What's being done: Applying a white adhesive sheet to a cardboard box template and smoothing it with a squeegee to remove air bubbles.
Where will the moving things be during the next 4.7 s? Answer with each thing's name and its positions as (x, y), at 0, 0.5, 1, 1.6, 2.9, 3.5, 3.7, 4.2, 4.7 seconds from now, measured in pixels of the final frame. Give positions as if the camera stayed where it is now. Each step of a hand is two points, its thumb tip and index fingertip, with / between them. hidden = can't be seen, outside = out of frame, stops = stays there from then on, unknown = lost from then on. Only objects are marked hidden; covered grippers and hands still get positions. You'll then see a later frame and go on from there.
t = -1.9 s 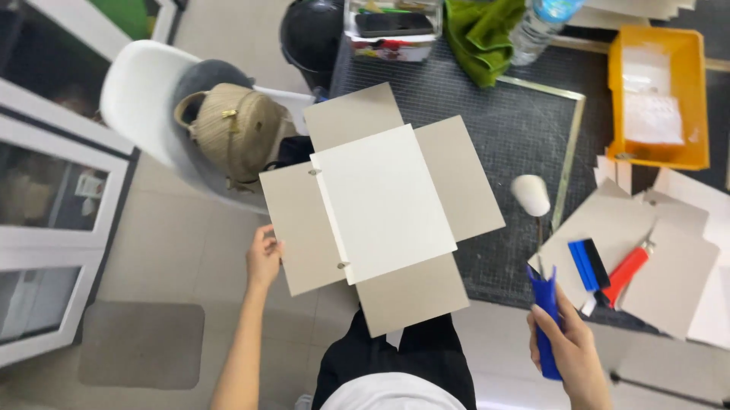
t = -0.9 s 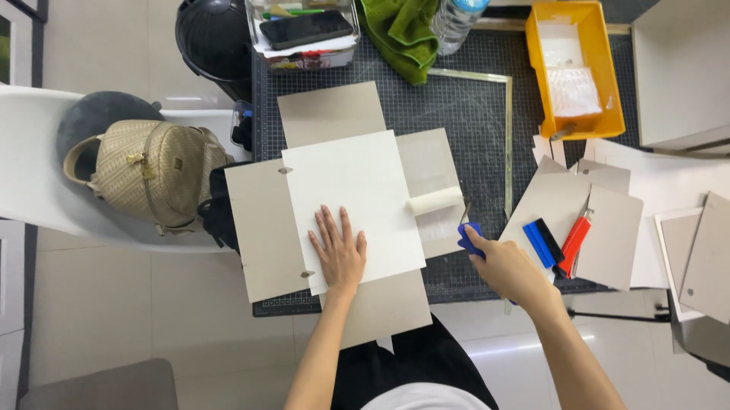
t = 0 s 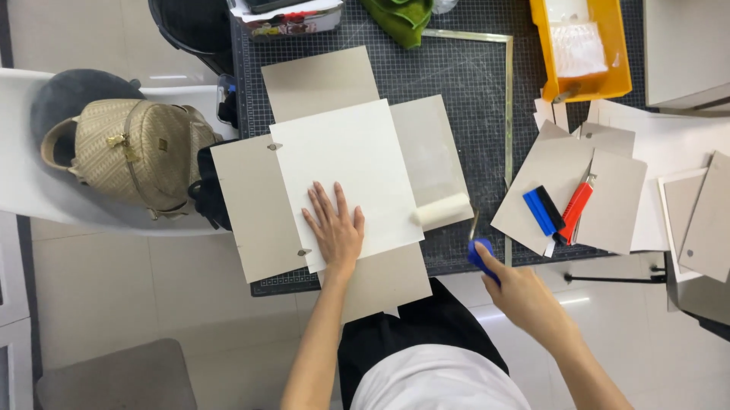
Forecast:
paint roller with blue handle: (468, 228) (467, 230) (475, 239) (477, 218) (454, 139) (473, 172) (494, 245) (437, 123) (467, 236)
right hand: (487, 278)/(476, 245) (480, 284)/(473, 249) (489, 299)/(480, 262) (485, 274)/(482, 241) (462, 182)/(461, 156) (487, 222)/(478, 190) (513, 295)/(504, 260) (444, 167)/(442, 139) (485, 288)/(477, 254)

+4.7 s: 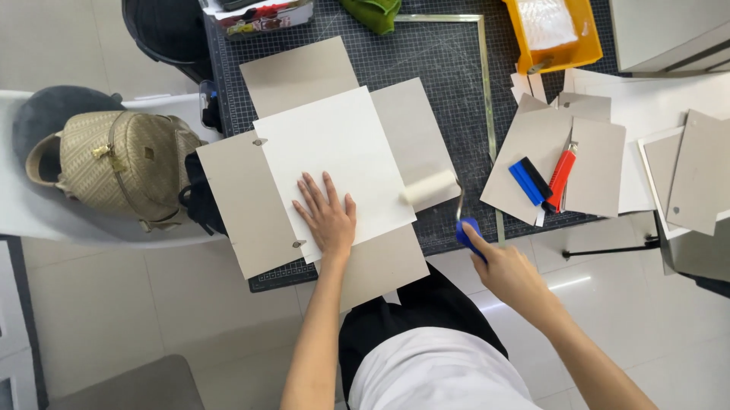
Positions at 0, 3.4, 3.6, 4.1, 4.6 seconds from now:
paint roller with blue handle: (455, 207) (564, 60) stops
long white adhesive sheet: (673, 100) outside outside (668, 190) (602, 234)
stack of grey cardboard panels: (687, 174) (619, 160) (612, 143) (652, 132) (652, 132)
left hand: (348, 197)/(327, 175) (620, 174)/(593, 154) (662, 144)/(657, 147) (580, 201)/(563, 208) (515, 250)/(511, 236)
right hand: (477, 255)/(466, 224) outside outside (588, 263)/(584, 248) (542, 180)/(539, 165)

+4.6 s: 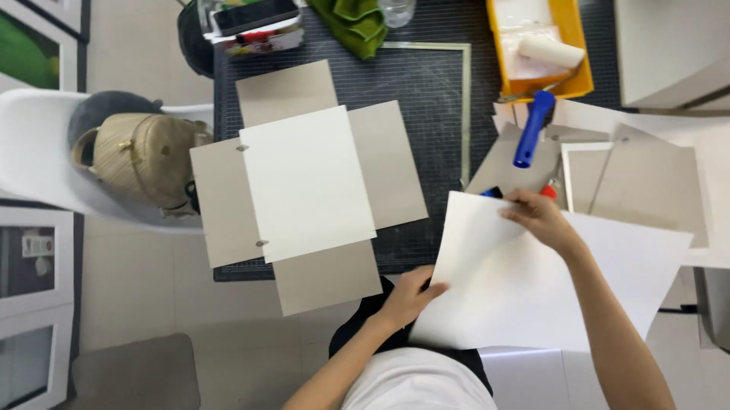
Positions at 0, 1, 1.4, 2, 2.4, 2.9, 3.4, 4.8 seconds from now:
long white adhesive sheet: (547, 279) (435, 194) (433, 178) (431, 171) (434, 174) (430, 182) (419, 196) (432, 205)
left hand: (447, 281)/(450, 267) (331, 284)/(325, 267) (364, 239)/(366, 241) (352, 230)/(349, 232) (351, 232)/(348, 237) (340, 241)/(338, 244) (332, 254)/(321, 257) (327, 255)/(332, 260)
right hand: (503, 215)/(502, 199) (392, 128)/(393, 133) (397, 109)/(400, 113) (353, 104)/(357, 104) (351, 107)/(355, 104) (357, 106)/(362, 110) (369, 120)/(371, 122) (343, 126)/(346, 125)

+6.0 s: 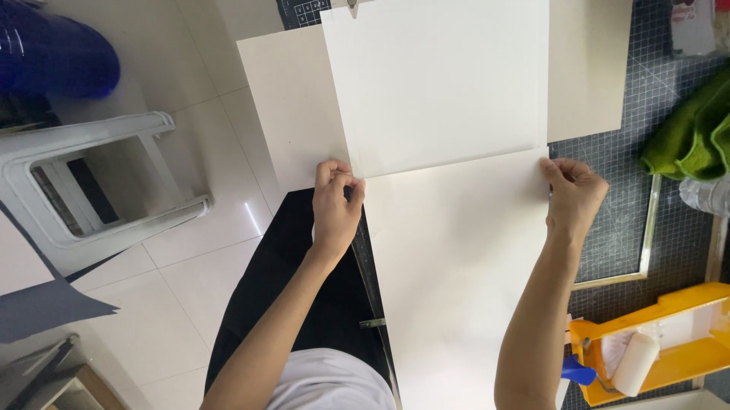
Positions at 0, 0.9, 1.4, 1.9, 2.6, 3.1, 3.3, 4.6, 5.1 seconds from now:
long white adhesive sheet: (468, 313) (457, 310) (460, 311) (460, 312) (471, 319) (490, 313) (490, 313) (465, 273) (446, 314)
blue and black squeegee: hidden hidden hidden hidden hidden hidden hidden (434, 356) (376, 363)
left hand: (362, 182)/(358, 191) (360, 184)/(356, 191) (362, 186)/(358, 194) (363, 186)/(359, 194) (368, 185)/(358, 185) (363, 182)/(346, 167) (363, 186)/(347, 165) (432, 254)/(467, 246) (580, 225)/(599, 205)
right hand: (542, 161)/(544, 166) (536, 160)/(542, 162) (536, 162)/(544, 163) (537, 162)/(544, 164) (420, 190)/(457, 175) (415, 204)/(439, 177) (478, 199)/(512, 187) (429, 356)/(442, 368) (376, 350)/(393, 356)

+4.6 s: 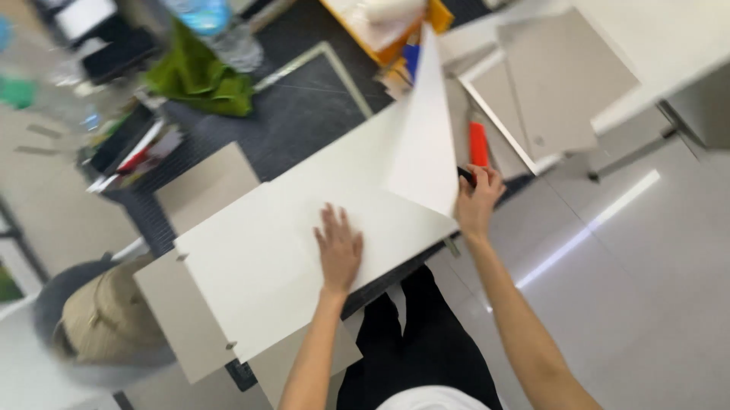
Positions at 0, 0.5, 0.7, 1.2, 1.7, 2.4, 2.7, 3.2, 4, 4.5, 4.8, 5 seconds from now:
long white adhesive sheet: (376, 188) (432, 173) stops
blue and black squeegee: (465, 177) (512, 212) (473, 222) (353, 253) (335, 265) (320, 246) (322, 253) (339, 277) (305, 127) stops
left hand: (359, 234)/(342, 212) (280, 163)/(263, 158) (248, 89)/(229, 62) (234, 154)/(216, 133) (280, 268)/(265, 252) (285, 269)/(267, 251) (285, 269)/(267, 251) (284, 270)/(267, 251) (284, 198)/(238, 193) (290, 202)/(238, 193) (289, 205)/(240, 193) (282, 203)/(243, 192)
right hand: (462, 186)/(469, 171) (495, 219)/(494, 202) unknown

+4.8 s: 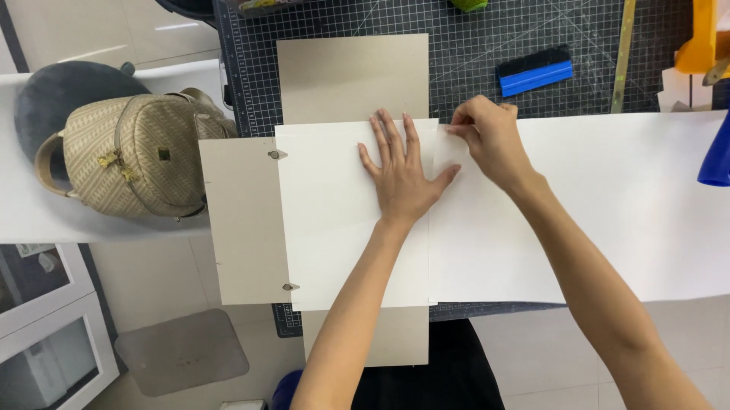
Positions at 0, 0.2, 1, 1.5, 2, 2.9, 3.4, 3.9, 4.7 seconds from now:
blue and black squeegee: (534, 72) (534, 72) (534, 72) (534, 72) (534, 72) (534, 72) (538, 71) (525, 96) (525, 73)
left hand: (462, 169)/(408, 115) (453, 160)/(409, 115) (437, 155)/(411, 115) (437, 150)/(408, 115) (437, 150)/(408, 115) (436, 151)/(409, 112) (437, 153)/(400, 112) (438, 155)/(400, 112) (449, 267)/(396, 227)
right hand: (450, 129)/(454, 128) (442, 127)/(444, 123) (437, 125)/(443, 124) (433, 124)/(446, 127) (438, 120)/(446, 126) (433, 122)/(456, 98) (518, 86)/(545, 54) (514, 101)/(533, 69) (554, 132)/(562, 139)

